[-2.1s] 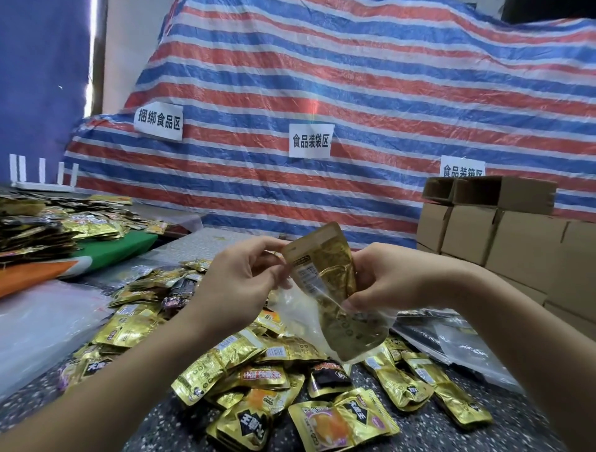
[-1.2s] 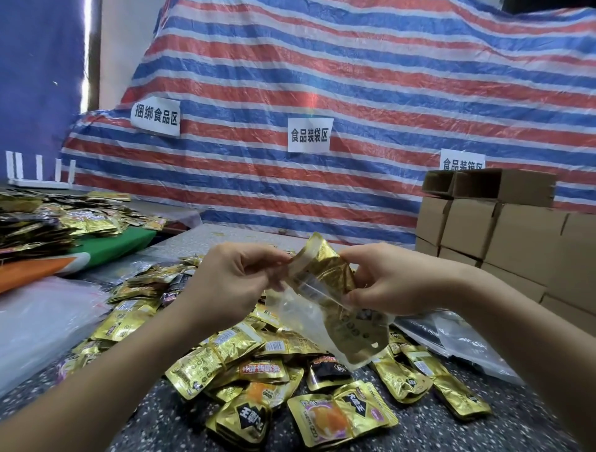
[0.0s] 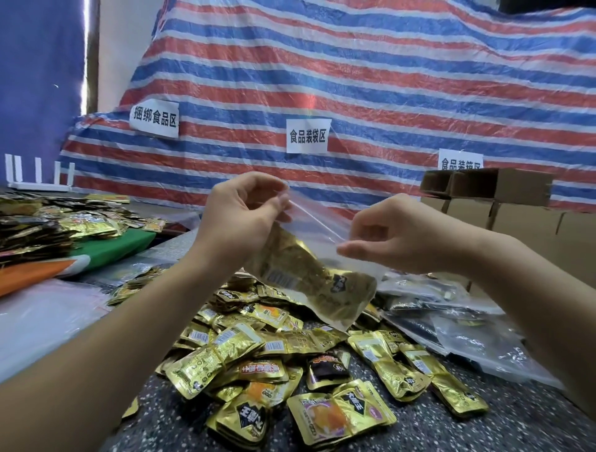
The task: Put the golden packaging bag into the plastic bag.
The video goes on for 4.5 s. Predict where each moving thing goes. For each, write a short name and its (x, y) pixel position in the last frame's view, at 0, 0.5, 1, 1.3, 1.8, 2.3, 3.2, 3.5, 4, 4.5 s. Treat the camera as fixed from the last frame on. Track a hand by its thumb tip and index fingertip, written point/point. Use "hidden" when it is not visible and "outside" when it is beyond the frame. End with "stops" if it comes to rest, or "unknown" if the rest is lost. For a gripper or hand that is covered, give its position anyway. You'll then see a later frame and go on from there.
clear zip plastic bag: (312, 261) (321, 255) (304, 256) (314, 278) (286, 274) (266, 283) (263, 288) (266, 292) (276, 296) (284, 292)
golden snack packet bundle with barcode: (312, 277) (321, 267) (292, 318) (308, 347) (262, 329) (243, 333) (241, 340) (242, 345) (252, 349) (260, 344)
left hand: (286, 198)/(287, 190) (288, 184)/(290, 176) (274, 163)/(281, 167) (281, 183)/(297, 203) (278, 202)/(286, 210) (255, 201)/(262, 208) (257, 205)/(262, 213) (258, 211)/(261, 215) (273, 217)/(276, 221) (280, 215)/(286, 220)
right hand: (335, 246)/(358, 258) (344, 219)/(352, 227) (348, 186)/(352, 193) (344, 196)/(349, 203) (331, 227)/(334, 230) (320, 258)/(318, 265) (292, 343)/(278, 343) (312, 301)/(299, 305) (369, 174)/(362, 170) (373, 168)/(356, 156)

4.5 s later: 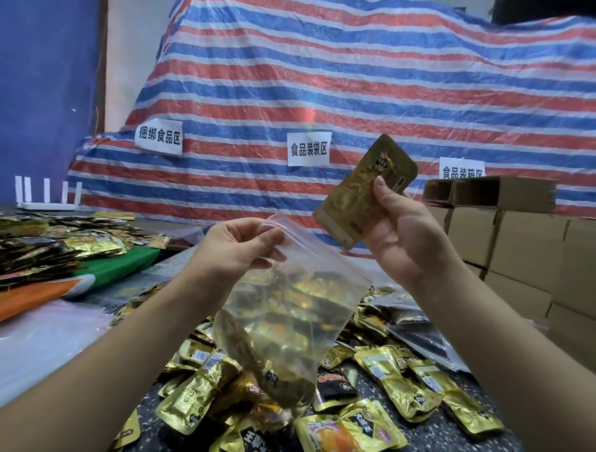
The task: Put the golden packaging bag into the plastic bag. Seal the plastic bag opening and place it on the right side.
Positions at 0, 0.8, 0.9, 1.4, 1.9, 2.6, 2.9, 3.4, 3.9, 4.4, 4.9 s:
clear zip plastic bag: (287, 310) (281, 317) (282, 317) (292, 323) (293, 315) (319, 335) (319, 335) (328, 332) (335, 330) (333, 333) (331, 333)
golden snack packet bundle with barcode: (264, 365) (260, 370) (261, 371) (265, 374) (263, 379) (306, 395) (307, 397) (301, 393) stops
flat golden snack packet: (365, 192) (333, 261) (332, 263) (336, 293) (286, 343) (326, 346) (331, 350) (327, 354) (332, 360) (327, 366) (326, 360)
left hand: (280, 233)/(287, 237) (278, 236)/(285, 249) (280, 236)/(288, 250) (297, 237)/(312, 258) (280, 220)/(295, 237) (278, 242)/(294, 260) (302, 233)/(316, 248) (316, 224)/(322, 233) (314, 220)/(326, 231) (311, 224)/(321, 238) (310, 219)/(321, 235)
right hand: (372, 184)/(355, 171) (326, 256)/(318, 244) (332, 259)/(319, 246) (323, 276)/(329, 287) (317, 230)/(331, 261) (332, 261)/(327, 234) (306, 241)/(326, 254) (314, 230)/(332, 250) (316, 231)/(323, 244) (312, 234)/(315, 247) (310, 231)/(314, 247)

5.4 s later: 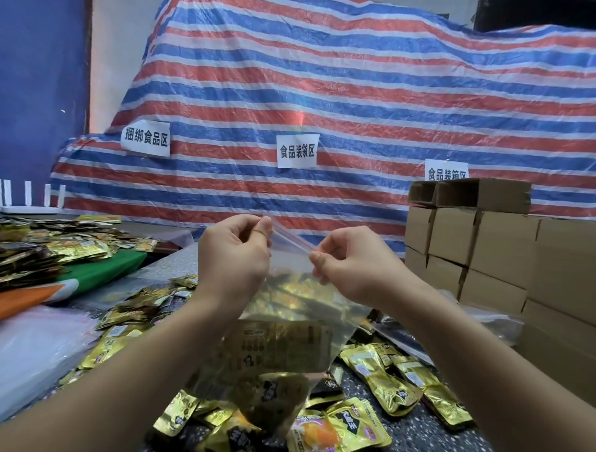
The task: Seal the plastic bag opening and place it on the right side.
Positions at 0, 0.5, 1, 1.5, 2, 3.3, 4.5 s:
clear zip plastic bag: (279, 328) (273, 321) (268, 322) (290, 325) (296, 355) (453, 308) (453, 311)
golden snack packet bundle with barcode: (253, 387) (245, 370) (241, 373) (258, 377) (277, 386) hidden hidden
flat golden snack packet: (277, 347) (270, 336) (265, 337) (287, 343) (301, 360) (448, 303) (450, 306)
left hand: (266, 214)/(274, 233) (250, 210)/(259, 227) (242, 214)/(252, 226) (285, 220)/(295, 228) (321, 240)/(319, 264) (299, 284)/(307, 282) (256, 289)/(268, 295)
right hand: (309, 249)/(311, 265) (329, 269)/(336, 282) (341, 280)/(349, 294) (328, 291)/(329, 253) (291, 327)/(296, 335) (458, 317)/(464, 316) (339, 272)/(339, 286)

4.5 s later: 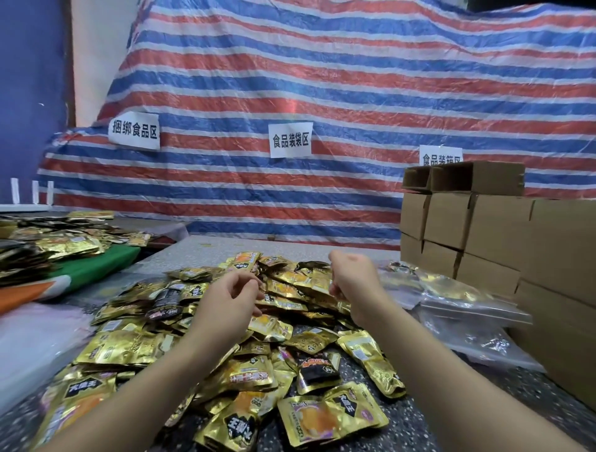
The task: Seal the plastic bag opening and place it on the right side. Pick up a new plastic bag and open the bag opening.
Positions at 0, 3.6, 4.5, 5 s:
second clear zip plastic bag: hidden hidden (243, 310) (288, 311)
left hand: (250, 278)/(262, 283) (48, 340)/(59, 326) (299, 301)/(298, 298) (347, 325)/(339, 306)
right hand: (333, 259)/(333, 272) (247, 298)/(237, 313) (318, 250)/(275, 272) (330, 302)/(314, 310)

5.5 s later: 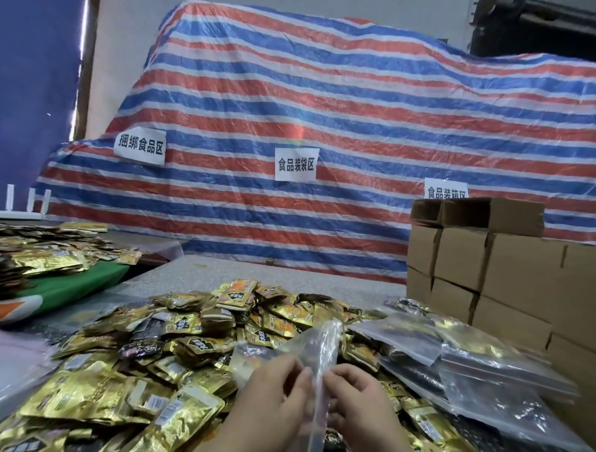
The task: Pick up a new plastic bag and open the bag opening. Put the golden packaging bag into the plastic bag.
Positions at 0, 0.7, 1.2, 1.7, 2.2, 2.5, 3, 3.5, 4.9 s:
second clear zip plastic bag: hidden hidden hidden hidden (294, 387) (299, 389) (306, 403) (313, 406) (285, 384)

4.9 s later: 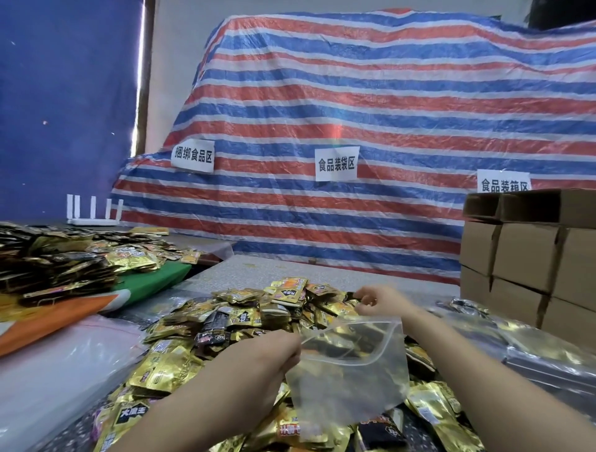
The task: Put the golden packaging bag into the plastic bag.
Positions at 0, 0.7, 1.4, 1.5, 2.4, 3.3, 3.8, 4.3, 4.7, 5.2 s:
second clear zip plastic bag: (349, 373) (340, 379) (340, 381) (341, 382) (361, 371) (362, 389) (355, 384) (351, 373) (348, 380) (335, 395)
small golden snack packet: hidden hidden hidden hidden (412, 232) (373, 342) (352, 440) (347, 438) (343, 434) (336, 439)
left hand: (296, 349)/(290, 366) (292, 352)/(293, 364) (287, 352)/(289, 363) (286, 354)/(290, 363) (311, 340)/(317, 347) (314, 327)/(317, 336) (332, 296)/(322, 308) (317, 267)/(317, 285) (324, 306)/(314, 318) (317, 348)/(305, 356)
right hand: (354, 307)/(352, 298) (327, 341)/(329, 335) (333, 338)/(322, 332) (337, 334)/(326, 329) (426, 227)/(404, 215) (372, 344)/(366, 342) (354, 305)/(374, 325) (358, 249)/(368, 290) (374, 247)/(369, 282) (341, 305)/(348, 315)

